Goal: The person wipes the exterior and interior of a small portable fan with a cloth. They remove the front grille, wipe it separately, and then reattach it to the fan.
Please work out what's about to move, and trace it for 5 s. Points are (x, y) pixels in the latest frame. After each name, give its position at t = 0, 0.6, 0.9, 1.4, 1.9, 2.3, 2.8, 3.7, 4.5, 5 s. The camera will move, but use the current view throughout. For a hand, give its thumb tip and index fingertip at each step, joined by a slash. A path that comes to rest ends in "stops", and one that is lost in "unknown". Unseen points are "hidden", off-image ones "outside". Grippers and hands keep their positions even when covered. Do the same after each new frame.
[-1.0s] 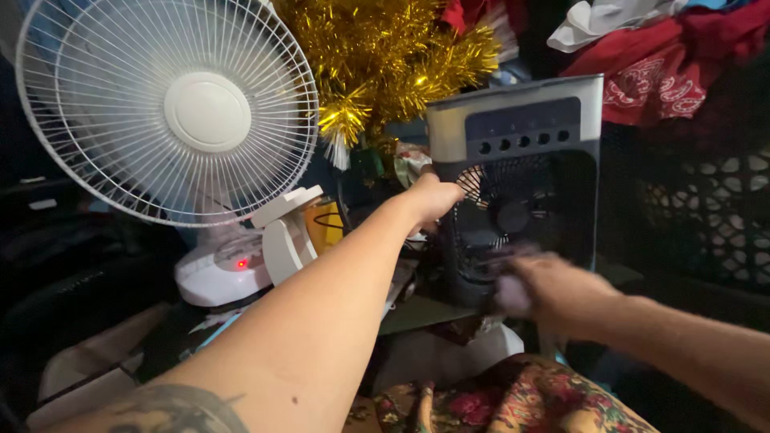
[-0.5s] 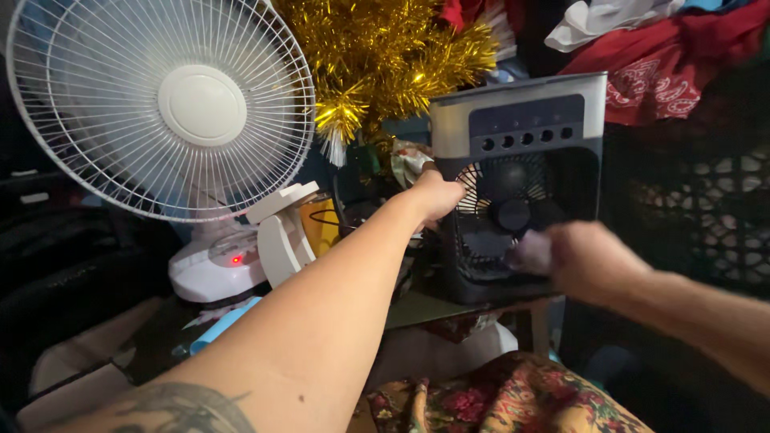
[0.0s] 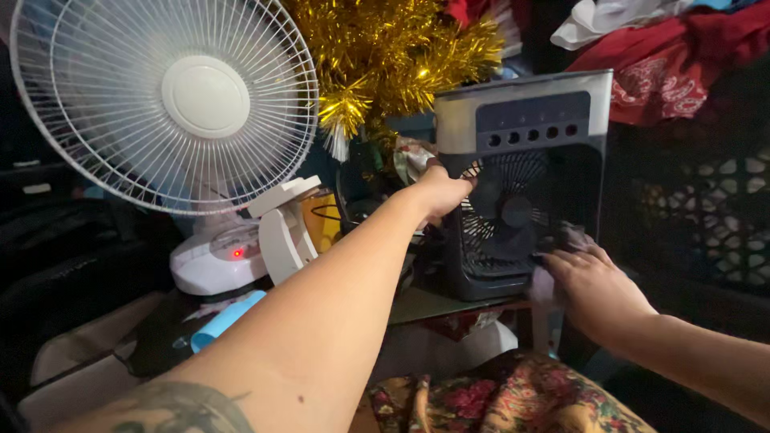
small dark portable fan with translucent top: (522, 185) (511, 187) (509, 183) (500, 186) (500, 189) (499, 189) (497, 189) (503, 185) stops
light purple cloth: (553, 265) (535, 261) (518, 262) (483, 275) (487, 285) (513, 266) (500, 274) (512, 189) (535, 252) (485, 239)
left hand: (474, 183)/(447, 170) (488, 194)/(447, 183) (486, 188)/(459, 194) (488, 162)/(450, 189) (490, 170)/(479, 199) (494, 171)/(480, 196) (487, 171)/(470, 191) (488, 169)/(482, 197) (483, 167)/(477, 200) (482, 169)/(474, 202)
right hand: (556, 293)/(540, 258) (528, 294)/(526, 246) (526, 288)/(514, 252) (487, 300)/(472, 273) (499, 304)/(485, 272) (499, 282)/(508, 259) (507, 309)/(506, 266) (501, 212)/(526, 165) (532, 242)/(528, 236) (471, 226)/(477, 231)

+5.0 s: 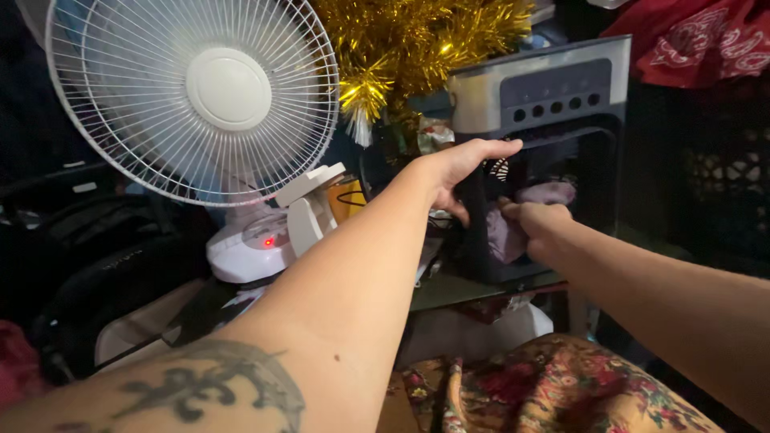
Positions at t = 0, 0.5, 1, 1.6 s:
small dark portable fan with translucent top: (540, 161) (540, 163) (539, 159) (556, 162)
light purple cloth: (520, 220) (533, 242) (492, 208) (611, 181)
right hand: (504, 207)/(510, 212) (535, 211)/(535, 215) (493, 199)/(485, 196) (623, 163)/(653, 162)

